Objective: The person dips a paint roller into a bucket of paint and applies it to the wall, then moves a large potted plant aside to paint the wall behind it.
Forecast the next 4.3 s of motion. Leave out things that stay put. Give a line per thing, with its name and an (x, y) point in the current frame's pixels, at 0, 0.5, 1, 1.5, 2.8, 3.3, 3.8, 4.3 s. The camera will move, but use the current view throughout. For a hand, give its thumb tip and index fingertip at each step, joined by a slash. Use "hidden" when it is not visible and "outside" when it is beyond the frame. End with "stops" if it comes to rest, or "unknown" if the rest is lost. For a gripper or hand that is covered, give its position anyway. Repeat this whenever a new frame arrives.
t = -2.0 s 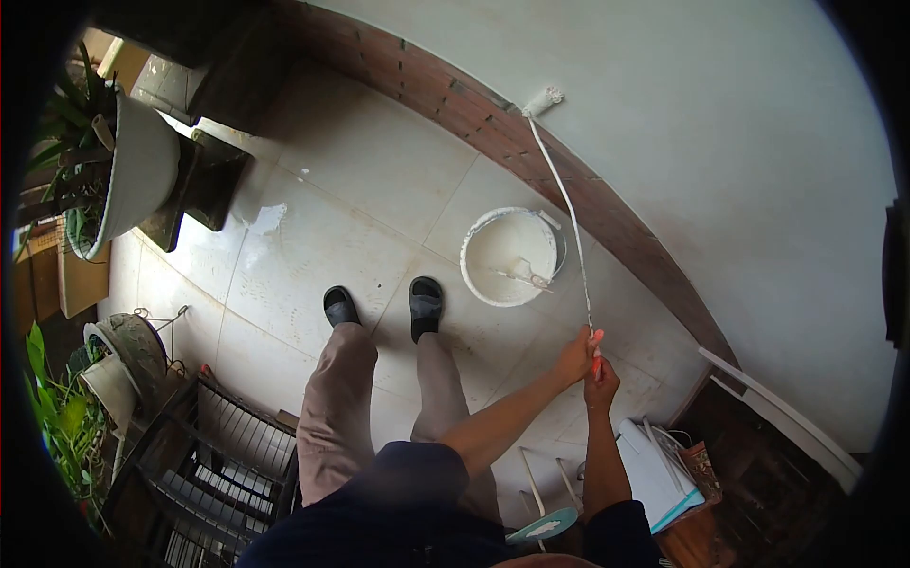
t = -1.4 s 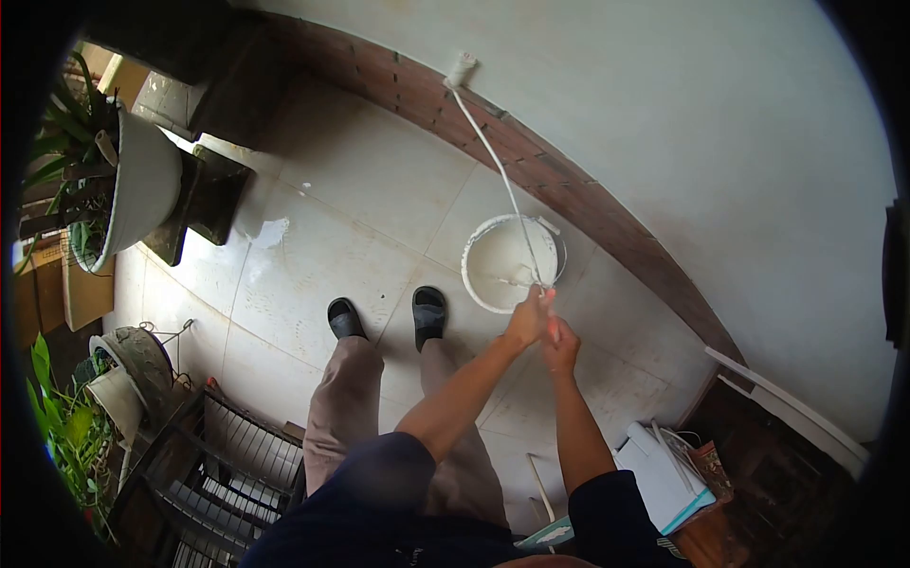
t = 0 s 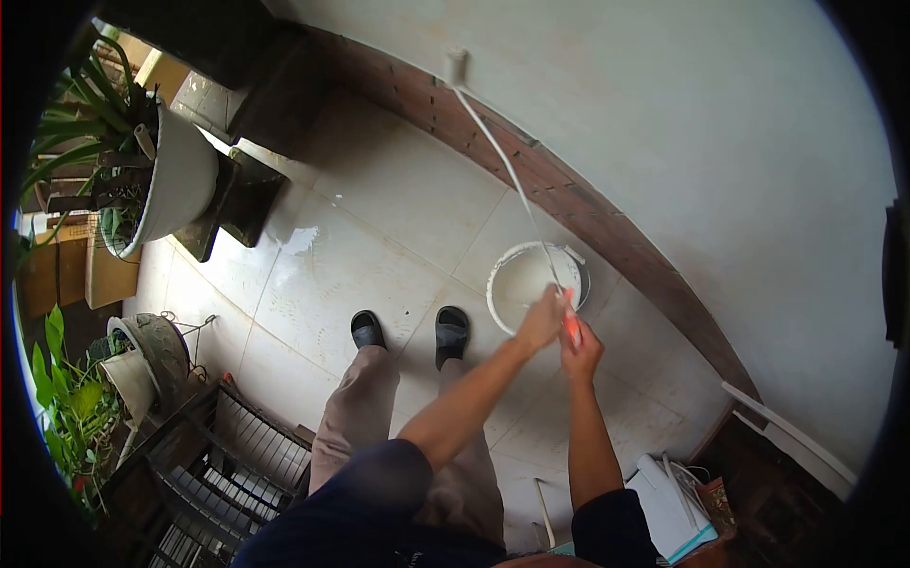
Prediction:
long paint roller with orange handle: (518, 187) (446, 139) (565, 200) (375, 72) (540, 148) (564, 183) (439, 45) (474, 71)
left hand: (567, 296)/(560, 299) (495, 248)/(494, 250) (596, 339)/(586, 339) (441, 167)/(452, 179) (615, 285)/(602, 290) (610, 344)/(600, 345) (548, 182)/(549, 193) (552, 243)/(550, 252)
right hand: (563, 327)/(571, 319) (496, 284)/(504, 275) (585, 365)/(592, 358) (455, 212)/(469, 219) (610, 322)/(616, 314) (602, 370)/(606, 365) (564, 242)/(576, 233) (556, 292)/(562, 281)

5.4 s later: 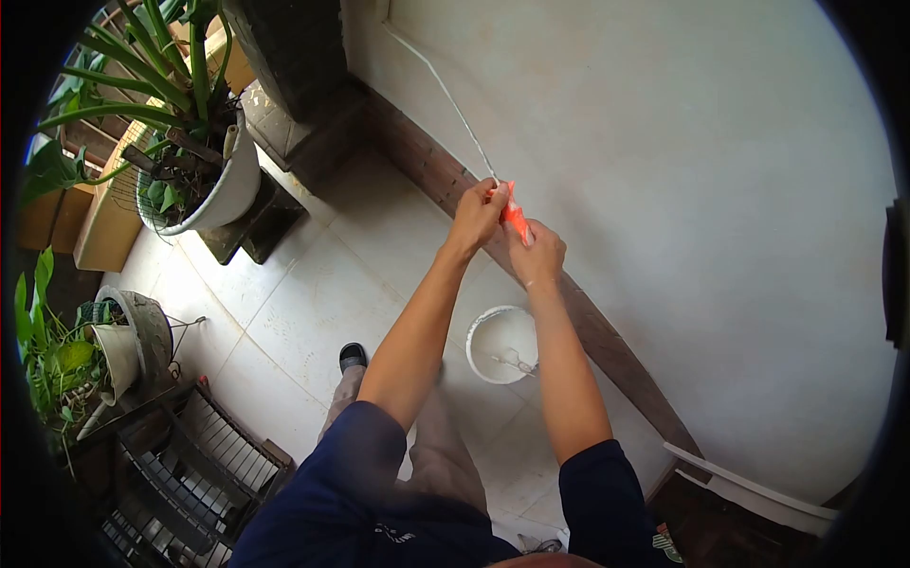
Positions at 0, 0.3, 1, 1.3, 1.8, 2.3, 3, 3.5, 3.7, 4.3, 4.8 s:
long paint roller with orange handle: (458, 111) (555, 228) (463, 165) (531, 251) (421, 131) (463, 178) (504, 220) (452, 176) (400, 126) (566, 307) (510, 445)
left hand: (506, 186)/(508, 197) (596, 337)/(590, 344) (510, 244)/(508, 256) (552, 347)/(545, 358) (458, 189)/(458, 203) (501, 262)/(495, 265) (364, 400)/(364, 399) (346, 427)/(346, 424) (340, 435)/(340, 431) (334, 432)/(334, 423) (293, 422)/(279, 420)
right hand: (510, 223)/(519, 226) (588, 368)/(594, 360) (509, 275)/(517, 275) (544, 375)/(548, 370) (466, 223)/(472, 225) (500, 296)/(504, 291) (535, 334)/(543, 338) (483, 271)/(493, 273) (438, 202)/(453, 210) (584, 407)/(593, 404) (468, 540)/(481, 545)

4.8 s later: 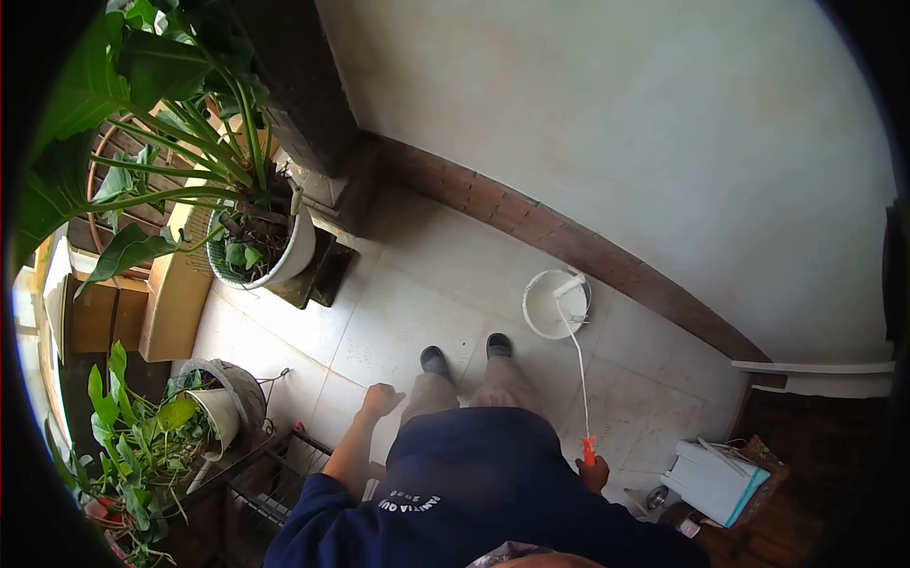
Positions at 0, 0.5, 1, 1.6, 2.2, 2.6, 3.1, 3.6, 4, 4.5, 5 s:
long paint roller with orange handle: (582, 366) (561, 373) (532, 373) (519, 358) (500, 372) (515, 385) (501, 386) (499, 384) (501, 360) (463, 348) (468, 369)
left hand: (404, 395)/(391, 401) (411, 413)/(401, 419) (399, 441)/(388, 439) (369, 427)/(379, 418) (358, 390)/(361, 390) (360, 369)/(364, 369) (338, 407)/(346, 404) (352, 405)/(360, 398) (362, 419)/(370, 411) (336, 390)/(343, 382) (223, 368)/(228, 370)
right hand: (575, 464)/(587, 465) (550, 456)/(559, 448) (535, 450)/(538, 451) (474, 440)/(480, 442) (447, 446)/(452, 450) (448, 444)/(454, 448) (440, 450)/(444, 454) (442, 446)/(448, 454) (450, 441)/(459, 446) (408, 436)/(428, 445) (386, 451)/(400, 459)

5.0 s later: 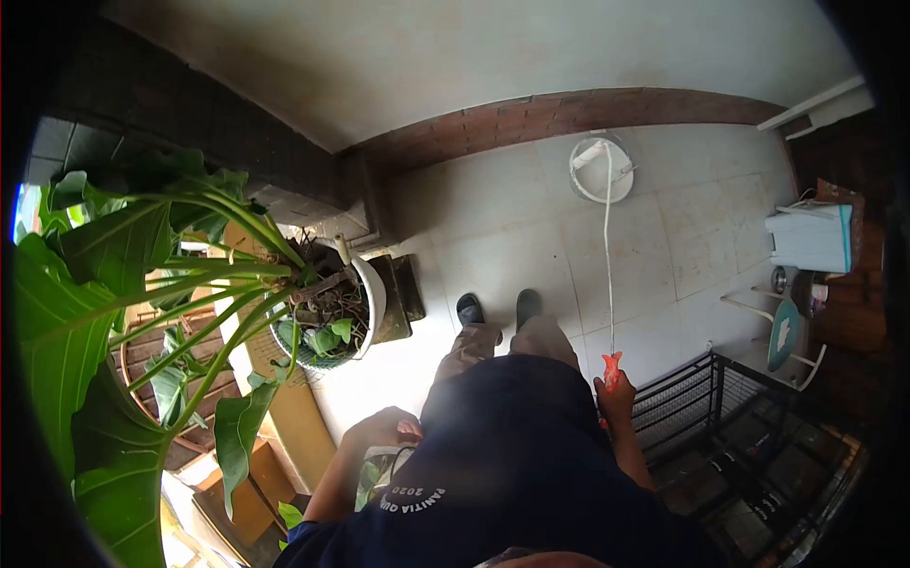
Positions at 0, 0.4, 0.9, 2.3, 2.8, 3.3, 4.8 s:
long paint roller with orange handle: (609, 261) (598, 252) (601, 201) stops
right hand: (597, 381)/(610, 379) (594, 333)/(599, 332) (589, 225)/(587, 228) (634, 446)/(635, 449) (609, 454)/(609, 452) (590, 416)/(590, 413) (588, 251)/(603, 250)

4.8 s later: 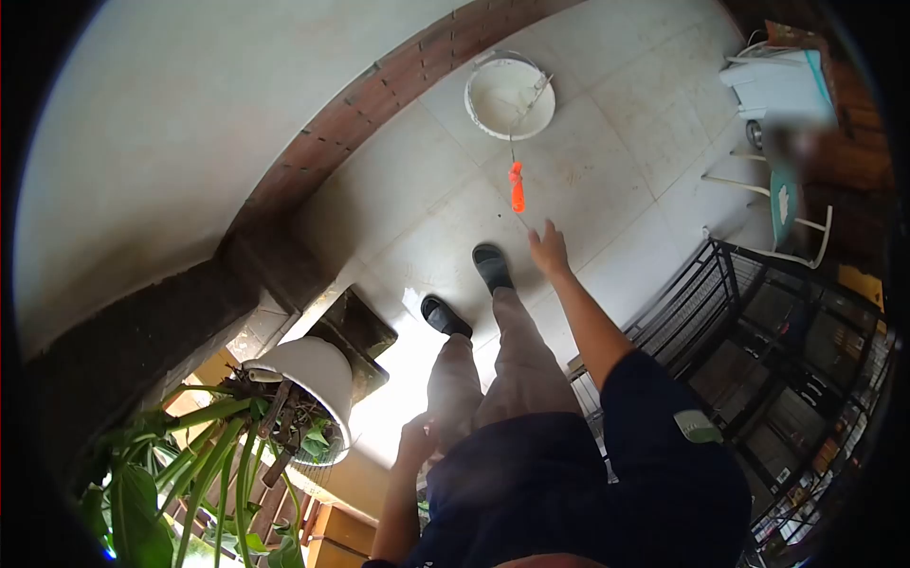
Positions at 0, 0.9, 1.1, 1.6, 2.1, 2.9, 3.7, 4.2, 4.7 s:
long paint roller with orange handle: (512, 145) (539, 147) (542, 145) (552, 128) (556, 114) (565, 105) (559, 124) stops
left hand: (437, 419)/(437, 412) (443, 409)/(447, 404) (439, 417)/(443, 412) (440, 426)/(442, 420) (447, 419)/(450, 414) (456, 418)/(457, 414) (446, 422)/(449, 416) unknown
right hand: (527, 232)/(547, 219) (557, 226)/(564, 216) (564, 223)/(570, 211) (587, 187)/(590, 174) (590, 152)/(591, 146) (598, 119)/(603, 117) (605, 170)/(607, 161) (611, 161)/(613, 155) (603, 181)/(604, 175)

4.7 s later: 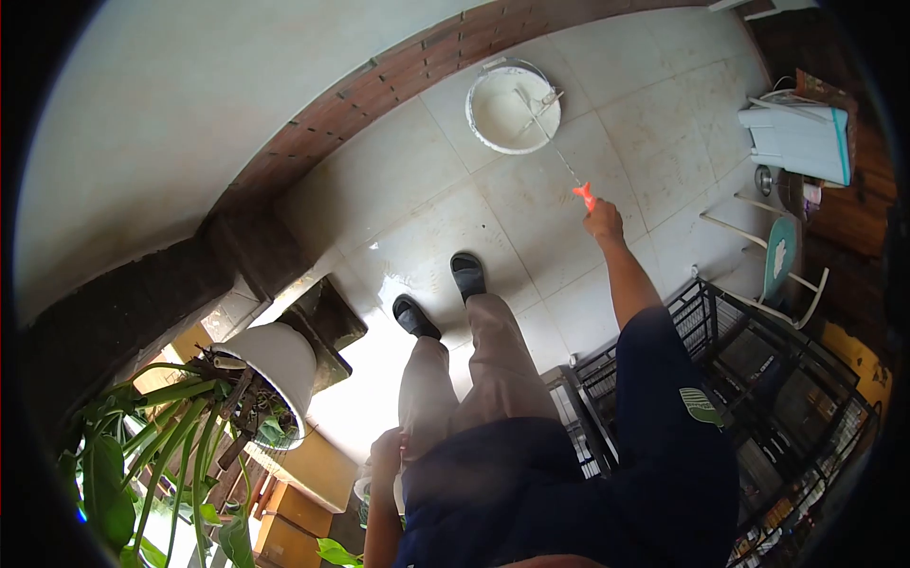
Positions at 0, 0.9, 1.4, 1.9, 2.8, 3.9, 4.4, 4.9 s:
long paint roller with orange handle: (557, 151) (398, 301) (226, 348) (201, 372) (97, 378) (93, 362) (90, 365) (81, 362)
large-leafed plant in white pot: (188, 415) (188, 415) (153, 535) (138, 468) (135, 440) stops
left hand: (397, 434)/(402, 428) (210, 516)/(192, 505) unknown
right hand: (590, 215)/(593, 209) (482, 445)/(486, 434) (390, 473)/(399, 463) (336, 479)/(340, 472) (203, 461)/(202, 447) (183, 435)/(186, 422) (181, 436)/(184, 426) (172, 433)/(174, 421)

